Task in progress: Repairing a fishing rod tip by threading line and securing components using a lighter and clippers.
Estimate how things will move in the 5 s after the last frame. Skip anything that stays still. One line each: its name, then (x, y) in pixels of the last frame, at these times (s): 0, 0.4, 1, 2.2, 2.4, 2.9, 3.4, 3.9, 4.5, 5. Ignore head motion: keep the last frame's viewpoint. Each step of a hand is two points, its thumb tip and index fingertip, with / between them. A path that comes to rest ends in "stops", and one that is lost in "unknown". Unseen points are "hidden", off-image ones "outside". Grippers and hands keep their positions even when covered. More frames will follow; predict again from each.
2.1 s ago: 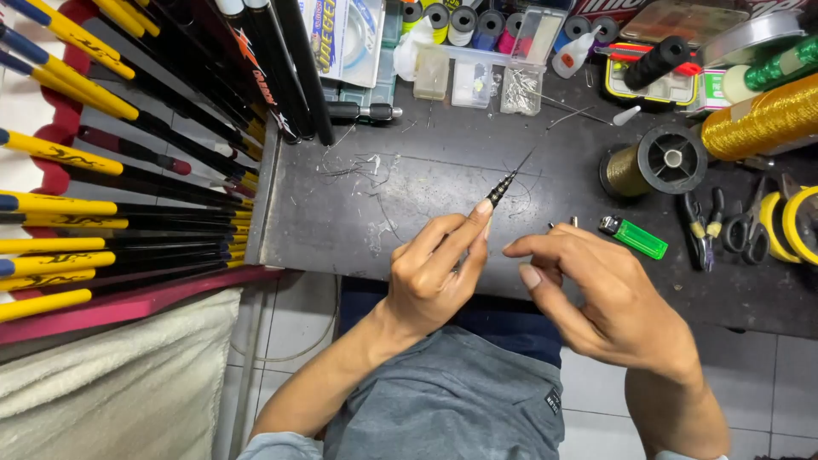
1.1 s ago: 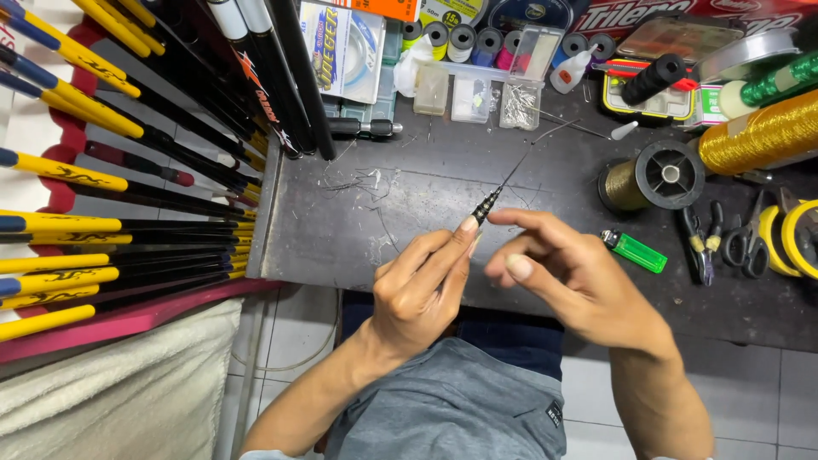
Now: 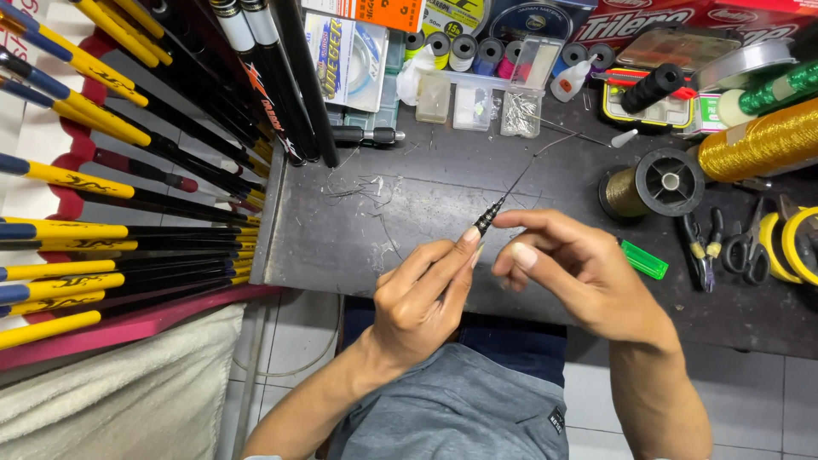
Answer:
black telescopic fishing rod: (476, 231) (476, 239) (478, 243) (511, 240) (509, 240) (502, 244) (504, 240) (513, 247) (516, 241) (516, 238)
left hand: (472, 249)/(471, 232) (473, 257)/(472, 240) (488, 277)/(480, 241) (497, 276)/(506, 243) (495, 280)/(505, 247) (512, 291)/(499, 246) (494, 262)/(498, 242) (502, 266)/(510, 247) (499, 261)/(510, 245) (501, 256)/(511, 239)
right hand: (519, 256)/(496, 225) (505, 249)/(468, 228) (517, 257)/(510, 257) (540, 209)/(538, 212) (496, 245)/(491, 244) (525, 266)/(523, 271) (541, 244)/(546, 233) (536, 225)/(534, 232) (527, 212)/(539, 212) (532, 194)/(543, 197)

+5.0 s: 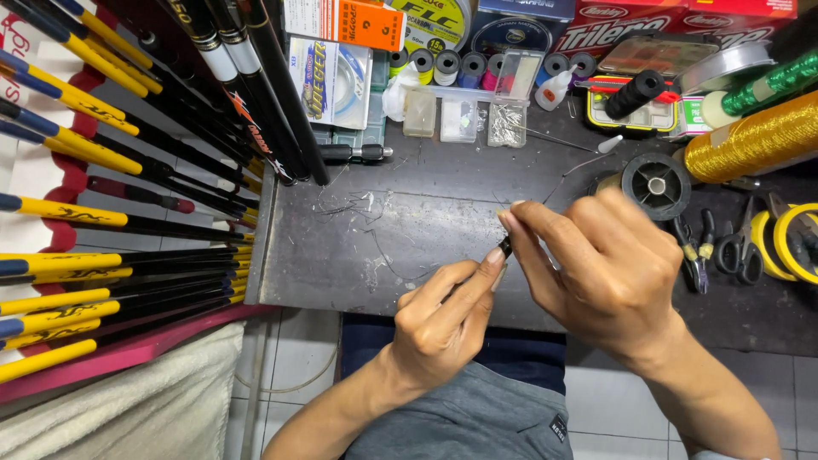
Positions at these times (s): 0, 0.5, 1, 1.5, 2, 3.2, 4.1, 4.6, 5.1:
black telescopic fishing rod: (501, 252) (505, 239) (497, 226) (489, 233) (484, 250) (495, 263) (504, 274) (504, 266) (503, 259)
left hand: (488, 270)/(494, 254) (497, 265)/(499, 242) (488, 253)/(489, 228) (478, 263)/(481, 236) (500, 284)/(471, 243) (505, 295)/(480, 275) (519, 300)/(509, 267) (512, 286)/(504, 252) (486, 279)/(503, 241)
right hand: (512, 210)/(523, 212) (533, 280)/(508, 242) (544, 286)/(530, 285) (565, 270)/(553, 274) (571, 271)/(559, 278) (561, 276)/(549, 280) (555, 276)/(545, 278) (560, 273)/(549, 278) (563, 273)/(550, 278)

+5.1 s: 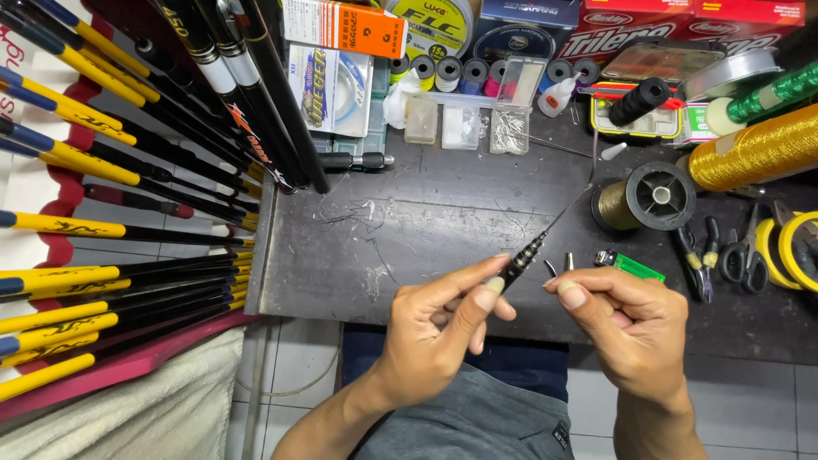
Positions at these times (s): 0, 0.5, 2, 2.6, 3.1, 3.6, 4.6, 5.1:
black telescopic fishing rod: (506, 276) (508, 287) (492, 297) (503, 314) (506, 310) (501, 304) (450, 257) (501, 271)
left hand: (488, 297)/(506, 257) (523, 311)/(518, 289) (483, 317)/(486, 303) (495, 332)/(498, 317) (499, 330)/(502, 315) (493, 325)/(497, 308) (449, 278)/(446, 259) (496, 297)/(497, 273)
right hand: (567, 287)/(553, 291) (560, 291)/(550, 293) (593, 255)/(588, 250) (597, 271)/(613, 273) (583, 275)/(648, 285) (582, 259)/(639, 273) (588, 302)/(579, 296) (563, 303)/(502, 236)

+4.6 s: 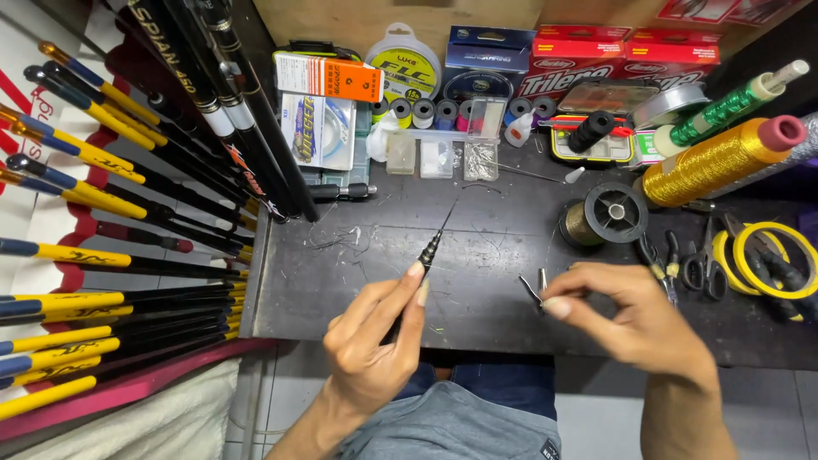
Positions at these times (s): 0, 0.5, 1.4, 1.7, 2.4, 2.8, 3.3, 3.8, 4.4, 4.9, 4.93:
black telescopic fishing rod: (421, 267) (465, 277) (456, 276) (455, 277) (460, 274) (460, 279) (462, 285) (469, 291) (472, 296) stops
left hand: (421, 287)/(417, 269) (463, 302)/(461, 278) (455, 303)/(451, 278) (456, 305)/(451, 279) (459, 299)/(455, 276) (460, 309)/(456, 278) (450, 309)/(461, 270) (464, 310)/(468, 316) (472, 316)/(466, 313) (467, 316)/(475, 319) (465, 316)/(477, 320)
right hand: (552, 307)/(545, 303) (515, 300)/(468, 248) (553, 312)/(548, 317) (585, 325)/(581, 329) (603, 354)/(601, 351) (598, 328)/(598, 321) (624, 335)/(624, 332) (618, 331)/(617, 328) (611, 330)/(614, 325) (606, 328)/(606, 326) (604, 328)/(605, 325)

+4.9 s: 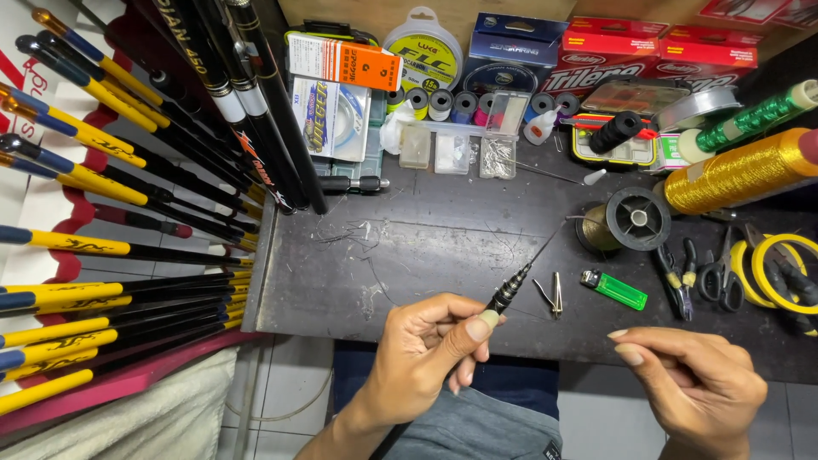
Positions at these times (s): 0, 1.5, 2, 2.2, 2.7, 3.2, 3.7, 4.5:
black telescopic fishing rod: (495, 305) (488, 308) (481, 306) (489, 309) (490, 317) (498, 313) (490, 309) (499, 322)
left hand: (486, 323)/(497, 328) (496, 333)/(480, 324) (495, 328)/(472, 317) (491, 330)/(483, 329) (511, 347)/(488, 323) (497, 331)/(497, 336) (494, 327)/(489, 322) (509, 346)/(488, 334)
right hand: (625, 339)/(626, 336) (621, 339)/(627, 333) (625, 337)/(630, 333) (621, 335)/(624, 333) (617, 336)/(621, 334) (612, 335)/(618, 333) (614, 337)/(622, 333) (600, 336)/(607, 332)

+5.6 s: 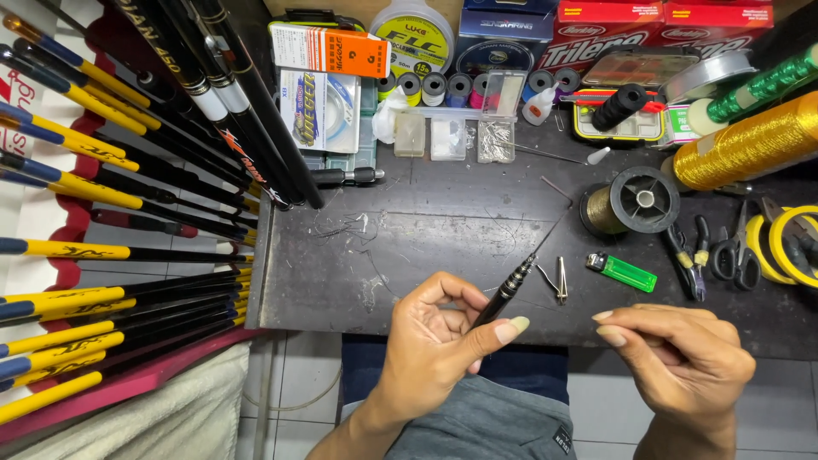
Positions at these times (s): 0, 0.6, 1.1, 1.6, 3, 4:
black telescopic fishing rod: (493, 307) (507, 317) (506, 322) (504, 322) (430, 274) (453, 264)
black spool of olive thread: (631, 202) (631, 202) (631, 202) (631, 202) (656, 189) (684, 180)
left hand: (516, 328)/(482, 314) (508, 333)/(508, 332) (525, 345)/(507, 331) (518, 331)/(503, 299) (439, 293)/(429, 270) (456, 287)/(452, 263)
right hand: (603, 321)/(612, 317) (597, 320)/(605, 316) (591, 320)/(601, 316) (584, 319)/(592, 314) (628, 209)/(683, 165) (547, 262)/(555, 239)

